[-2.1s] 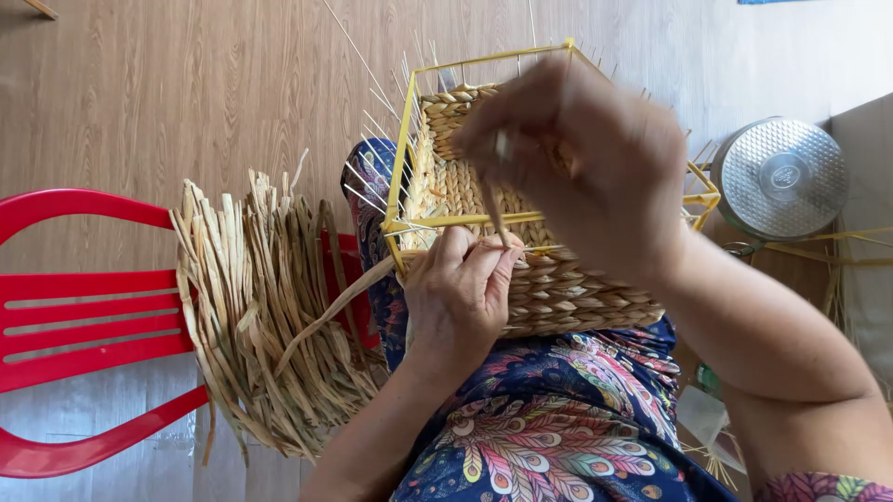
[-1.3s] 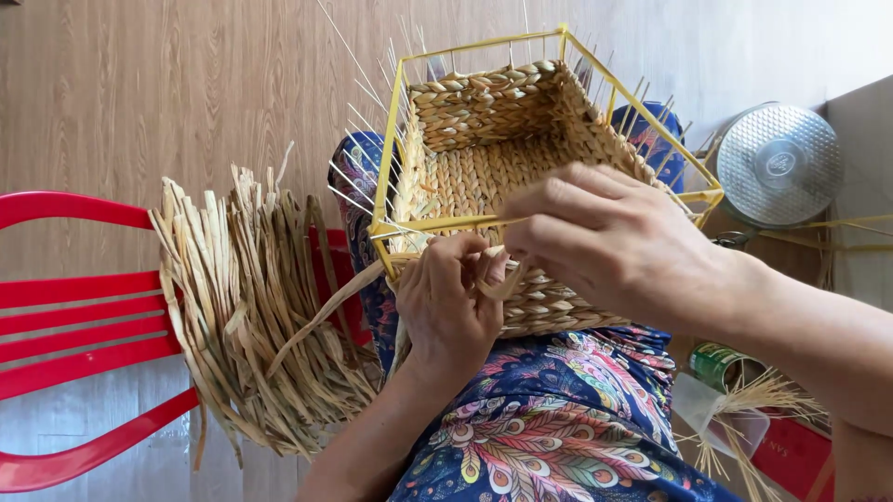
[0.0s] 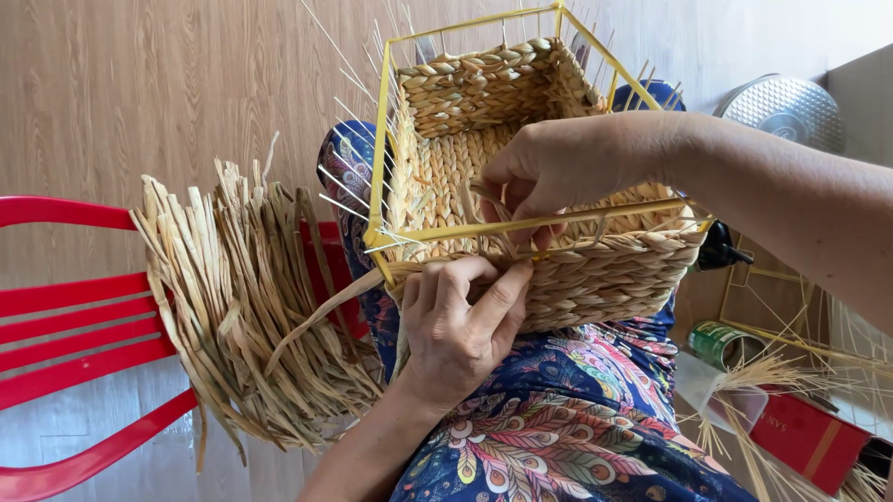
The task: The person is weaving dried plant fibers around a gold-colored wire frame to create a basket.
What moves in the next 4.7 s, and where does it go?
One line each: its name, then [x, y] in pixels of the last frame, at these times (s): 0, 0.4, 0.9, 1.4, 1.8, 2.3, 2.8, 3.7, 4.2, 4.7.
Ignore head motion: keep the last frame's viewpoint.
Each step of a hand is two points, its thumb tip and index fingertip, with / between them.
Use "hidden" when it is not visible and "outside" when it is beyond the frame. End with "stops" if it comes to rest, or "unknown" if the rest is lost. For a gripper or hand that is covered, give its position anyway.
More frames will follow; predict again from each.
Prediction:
woven basket with gold wire frame: [523, 179] [522, 181] [526, 185] [528, 182] [529, 185] [527, 188] [527, 193] [535, 196] [533, 188] [525, 185]
dried plant fiber strand: [477, 209] [481, 208] [495, 221] [500, 226] [520, 239] [579, 333] [573, 191] [548, 274] [508, 216] [502, 170]
left hand: [521, 281]/[527, 263] [523, 282]/[524, 270] [526, 272]/[528, 266] [518, 280]/[506, 248] [501, 277]/[506, 243] [505, 271]/[506, 244] [501, 284]/[514, 253] [533, 270]/[510, 246] [515, 286]/[513, 263] [510, 298]/[529, 267]
right hand: [501, 244]/[493, 234] [518, 242]/[514, 244] [511, 251]/[492, 234] [501, 201]/[488, 191] [534, 300]/[523, 252] [642, 412]/[683, 433] [678, 73]/[701, 86] [515, 230]/[504, 231] [509, 193]/[510, 204] [497, 117]/[469, 109]

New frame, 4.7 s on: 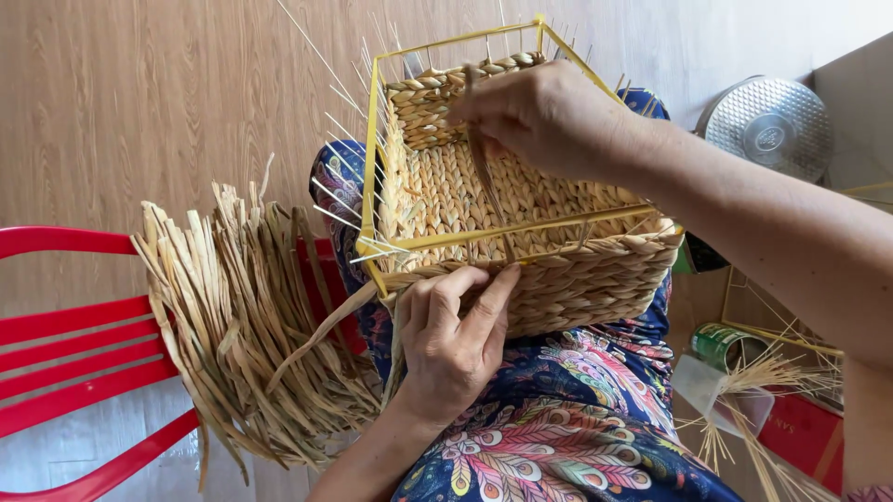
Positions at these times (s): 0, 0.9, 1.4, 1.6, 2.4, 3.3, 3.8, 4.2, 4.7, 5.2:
dried plant fiber strand: [486, 174] [500, 215] [500, 224] [520, 277] [528, 316] [561, 221] [513, 182] [513, 184] [507, 208] [516, 231]
left hand: [497, 297]/[512, 267] [504, 288]/[511, 273] [519, 272]/[515, 270] [530, 313]/[520, 302] [485, 273]/[494, 240] [510, 266]/[520, 241] [497, 275]/[489, 270] [500, 288]/[509, 266] [499, 293]/[514, 264] [503, 296]/[523, 273]
right hand: [478, 124]/[452, 118] [512, 247]/[499, 244] [503, 237]/[465, 228] [512, 220]/[464, 187] [572, 355]/[575, 358] [534, 217]/[487, 202] [504, 163]/[514, 172] [511, 120]/[483, 126] [507, 204]/[495, 204] [515, 239]/[506, 250]

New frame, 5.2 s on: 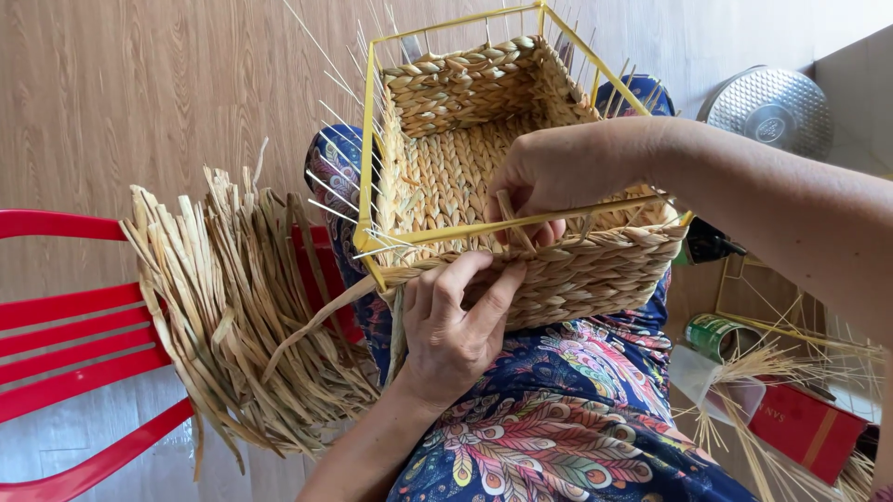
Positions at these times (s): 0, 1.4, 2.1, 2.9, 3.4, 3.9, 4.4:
dried plant fiber strand: [513, 223] [508, 269] [569, 311] [541, 215] [524, 207] [530, 217] [519, 212]
left hand: [501, 290]/[522, 266] [505, 266]/[500, 232] [494, 263]/[519, 235] [513, 257]/[515, 235] [496, 271]/[489, 260] [510, 257]/[508, 240] [508, 288]/[532, 259]
right hand: [512, 231]/[503, 242] [592, 273]/[596, 247] [600, 334]/[603, 329] [545, 134]/[521, 110] [531, 207]/[538, 205] [546, 190]/[499, 160] [528, 182]/[517, 173]

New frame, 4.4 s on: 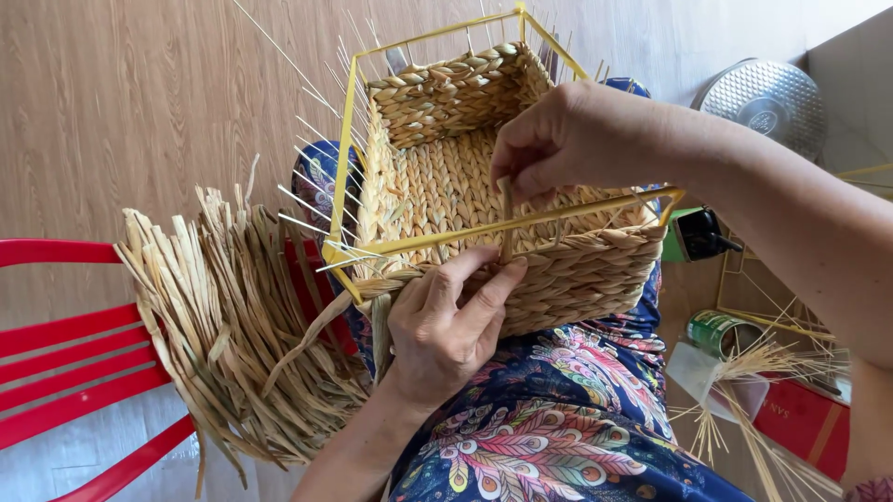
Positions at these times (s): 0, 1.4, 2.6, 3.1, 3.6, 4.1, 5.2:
dried plant fiber strand: [507, 216] [524, 258] [528, 225] [507, 183] [515, 207] [513, 220] [534, 257]
left hand: [496, 292]/[518, 263] [499, 263]/[490, 242] [524, 261]/[523, 224] [515, 255]/[492, 252] [516, 255]/[496, 252] [540, 282]/[526, 258] [512, 280]/[505, 240]
right hand: [514, 187]/[503, 177] [632, 215]/[634, 202] [512, 150]/[493, 130] [506, 183]/[506, 184] [510, 199]/[485, 186] [515, 207]/[496, 211] [622, 141]/[618, 124]

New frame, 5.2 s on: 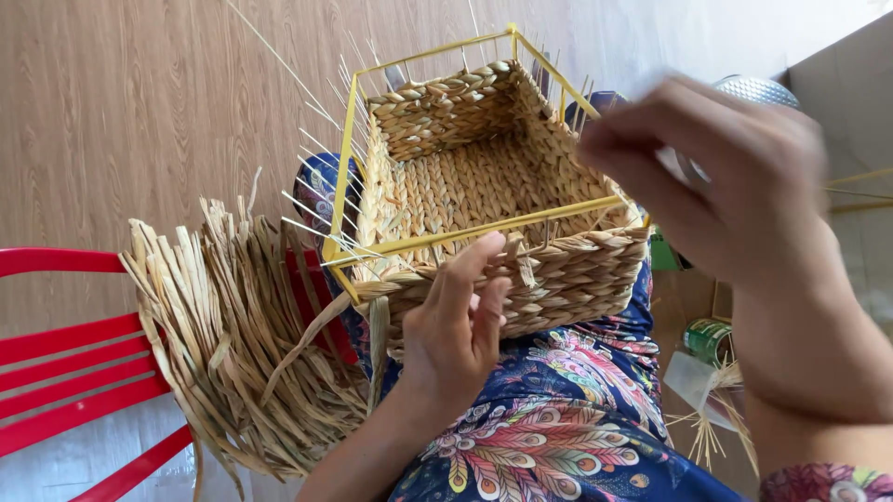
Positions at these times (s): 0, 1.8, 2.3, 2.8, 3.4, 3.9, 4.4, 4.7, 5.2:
woven basket with gold wire frame: [486, 195] [486, 214] [488, 211] [489, 206] [491, 206] [488, 201] [493, 197] [493, 198] [488, 205]
dried plant fiber strand: [523, 261] [540, 226] [516, 221] [515, 223] [518, 225] [525, 231] [540, 235] [543, 247] [537, 246]
left hand: [503, 283]/[495, 245] [520, 252]/[508, 242] [521, 249]/[511, 238] [514, 254]/[512, 239] [518, 250]/[501, 244] [541, 273]/[540, 246] [542, 281]/[546, 254] [527, 270]/[522, 242] [513, 259]/[514, 247]

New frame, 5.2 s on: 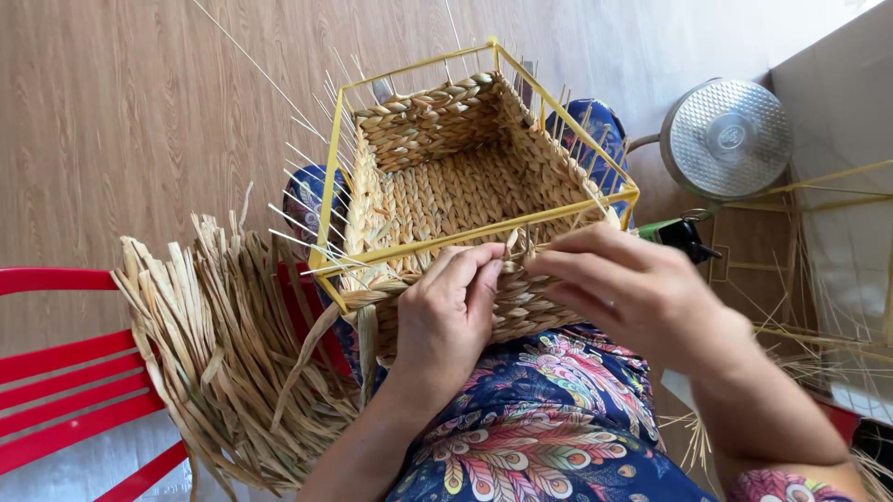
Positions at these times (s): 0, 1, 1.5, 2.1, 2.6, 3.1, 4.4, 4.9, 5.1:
dried plant fiber strand: [518, 248] [518, 240] [514, 217] [506, 226] [511, 230] [521, 240] [529, 251] [535, 252] [537, 252]
left hand: [495, 261]/[496, 249] [483, 265]/[506, 241] [520, 254]/[517, 241] [517, 252]/[497, 250] [520, 255]/[503, 250] [539, 284]/[533, 261] [519, 250]/[521, 237] stops
right hand: [552, 292]/[537, 261] [516, 218]/[519, 209] [514, 179]/[492, 175] [508, 214]/[511, 216] [517, 234]/[502, 230] [522, 234]/[513, 240] [541, 259]/[550, 244] [547, 278]/[555, 244] [557, 256]/[569, 241]

